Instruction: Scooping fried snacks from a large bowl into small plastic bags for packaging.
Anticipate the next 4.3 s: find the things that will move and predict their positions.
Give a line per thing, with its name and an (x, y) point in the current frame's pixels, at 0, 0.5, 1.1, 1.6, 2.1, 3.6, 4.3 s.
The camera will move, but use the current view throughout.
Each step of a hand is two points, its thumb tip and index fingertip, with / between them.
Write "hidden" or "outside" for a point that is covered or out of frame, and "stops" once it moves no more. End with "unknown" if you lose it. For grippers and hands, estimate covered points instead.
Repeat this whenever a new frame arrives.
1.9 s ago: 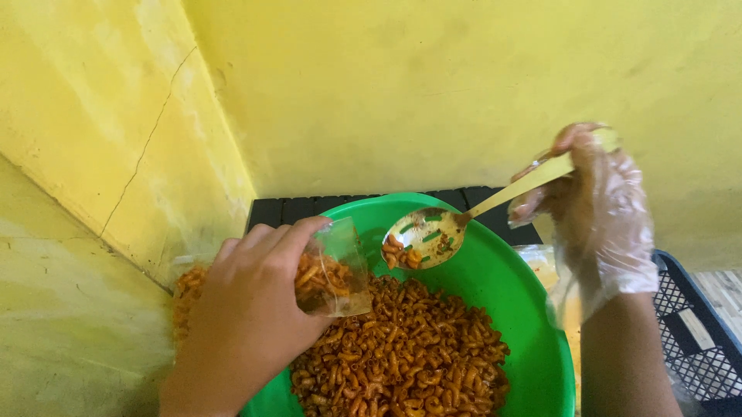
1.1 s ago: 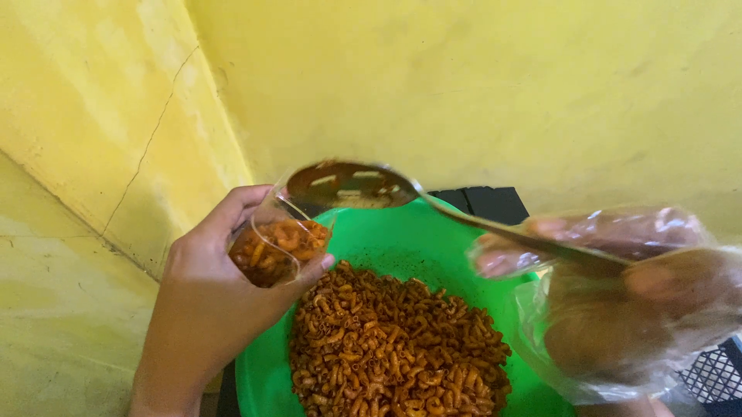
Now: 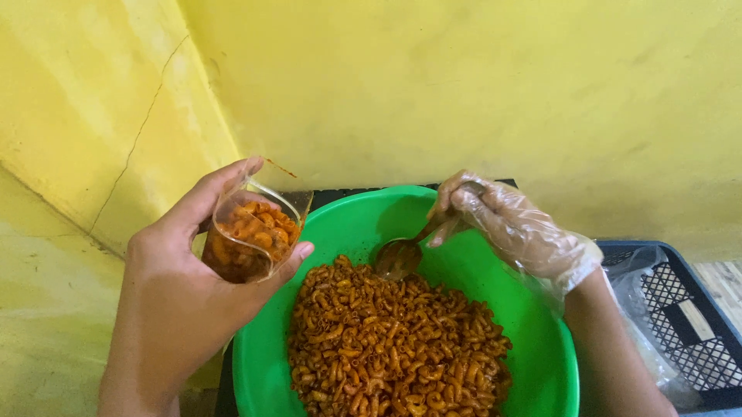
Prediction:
slotted metal spoon: (427, 229) (456, 214) (490, 199) (457, 237) (524, 210) (492, 290) (492, 290)
small clear zip bag: (253, 234) (288, 274) (297, 282) (289, 247) (187, 218) (383, 245) (374, 270)
left hand: (306, 258)/(265, 164) (329, 313)/(312, 212) (338, 315)/(329, 221) (335, 284)/(300, 195) (248, 229)/(205, 139) (437, 268)/(406, 176) (399, 320)/(421, 231)
right hand: (455, 192)/(440, 212) (501, 150)/(492, 164) (599, 122)/(576, 142) (638, 287)/(589, 282) (618, 157)/(578, 171) (451, 260)/(409, 208) (395, 219)/(368, 188)

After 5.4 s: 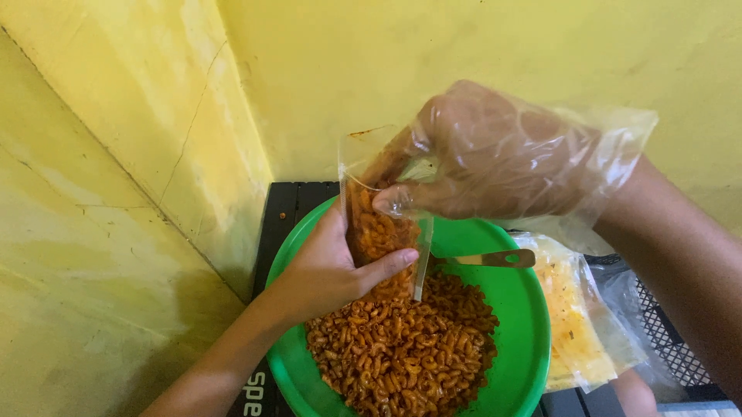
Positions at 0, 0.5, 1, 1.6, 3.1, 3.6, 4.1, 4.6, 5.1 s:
small clear zip bag: (385, 226) (386, 230) (378, 234) (369, 251) (394, 258) (399, 258) (403, 258) (391, 256) (404, 261)
left hand: (413, 254)/(399, 190) (406, 243)/(392, 204) (385, 219)/(387, 188) (369, 210)/(374, 205) (381, 215)/(387, 221) (384, 216)/(387, 219) (372, 210)/(378, 212) (363, 201)/(368, 210) (370, 210)/(377, 217)
right hand: (376, 201)/(361, 187) (392, 204)/(387, 187) (401, 192)/(398, 147) (407, 215)/(411, 209) (413, 217)/(413, 220) (419, 215)/(422, 219) (428, 202)/(438, 212) stops

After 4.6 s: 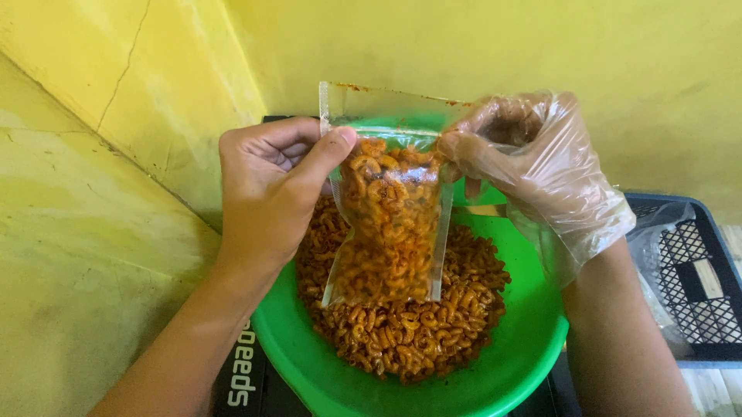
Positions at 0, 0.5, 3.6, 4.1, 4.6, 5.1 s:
small clear zip bag: (390, 203) (405, 209) hidden hidden hidden hidden
small clear zip bag: hidden hidden (618, 262) (578, 244) (517, 217) (417, 173)
left hand: (355, 131)/(362, 143) (364, 143)/(373, 152) (423, 178)/(426, 182) (421, 179)/(429, 173) (351, 105)/(397, 116) (377, 156)/(379, 151)
right hand: (439, 134)/(454, 158) (442, 139)/(455, 152) (612, 248)/(635, 229) unknown

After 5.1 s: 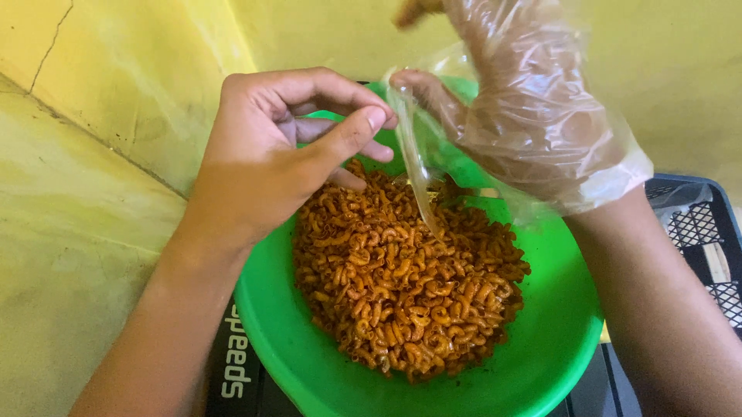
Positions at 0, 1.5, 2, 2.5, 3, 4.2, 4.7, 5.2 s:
slotted metal spoon: (482, 192) hidden hidden hidden hidden hidden (488, 161) (496, 156)
small clear zip bag: (431, 145) (459, 141) (436, 173) (434, 176) (405, 165) (389, 125) (337, 142) (311, 183)
left hand: (385, 123)/(387, 116) (451, 142)/(444, 101) (425, 179)/(393, 204) (501, 287)/(468, 71) (494, 200)/(436, 82) (435, 168)/(465, 61) (376, 213)/(362, 71) (352, 239)/(337, 130)
right hand: (402, 78)/(407, 37) (439, 143)/(455, 141) (457, 165)/(474, 188) (452, 176)/(464, 211) (446, 163)/(465, 184) (514, 195)/(524, 217) (488, 151)/(545, 156) (510, 148)/(539, 142)

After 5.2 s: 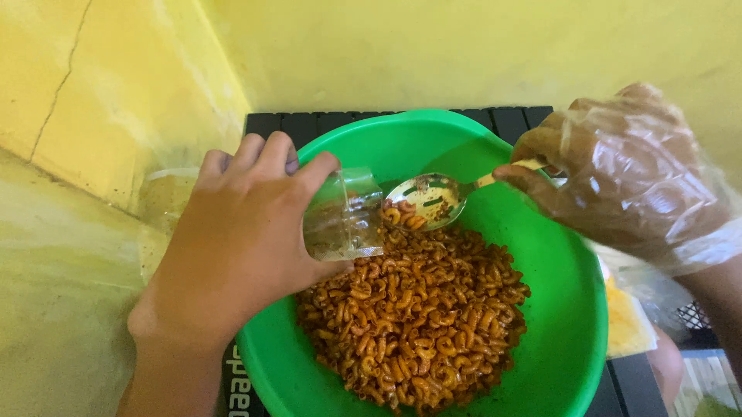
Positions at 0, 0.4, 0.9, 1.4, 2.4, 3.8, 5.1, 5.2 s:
slotted metal spoon: (487, 180) (484, 138) (486, 65) (441, 159) (503, 173) (436, 172) (500, 107) (504, 103)
small clear zip bag: (307, 217) (318, 188) (305, 163) (327, 190) (320, 203) (312, 186) (310, 169) (311, 163)
left hand: (351, 270)/(330, 164) (374, 244)/(328, 126) (378, 201)/(288, 89) (400, 254)/(319, 129) (378, 246)/(347, 150) (377, 235)/(322, 131) (379, 207)/(300, 108) (380, 200)/(298, 96)
right hand: (500, 172)/(528, 164) (488, 128)/(533, 114) (527, 77)/(576, 102) (457, 126)/(503, 160) (513, 166)/(549, 157) (443, 155)/(458, 141) (541, 121)/(567, 142) (556, 126)/(595, 128)

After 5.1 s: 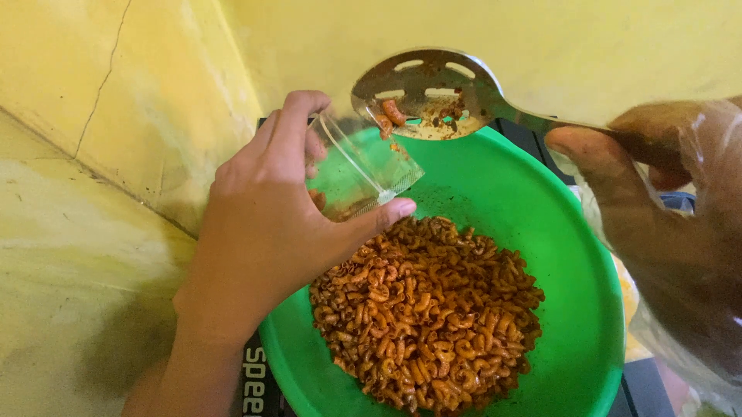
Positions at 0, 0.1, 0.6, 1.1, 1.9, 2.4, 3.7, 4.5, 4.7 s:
slotted metal spoon: (522, 117) (526, 113) (504, 131) (460, 186) (574, 151) (513, 148) (491, 203) (555, 122) hidden
small clear zip bag: (342, 174) (344, 168) (346, 200) (386, 211) (372, 191) (381, 161) (360, 185) (366, 170) (346, 147)
left hand: (410, 210)/(333, 115) (411, 203)/(330, 104) (402, 252)/(368, 136) (412, 274)/(423, 158) (404, 255)/(394, 129) (431, 219)/(381, 121) (404, 256)/(378, 135) (427, 227)/(367, 124) (417, 205)/(354, 79)
right hand: (563, 131)/(587, 151) (577, 135)/(614, 138) (523, 127)/(564, 123) (467, 173)/(507, 170) (603, 144)/(648, 153) (540, 161)/(596, 168) (494, 205)/(521, 173) (602, 137)/(645, 141) unknown

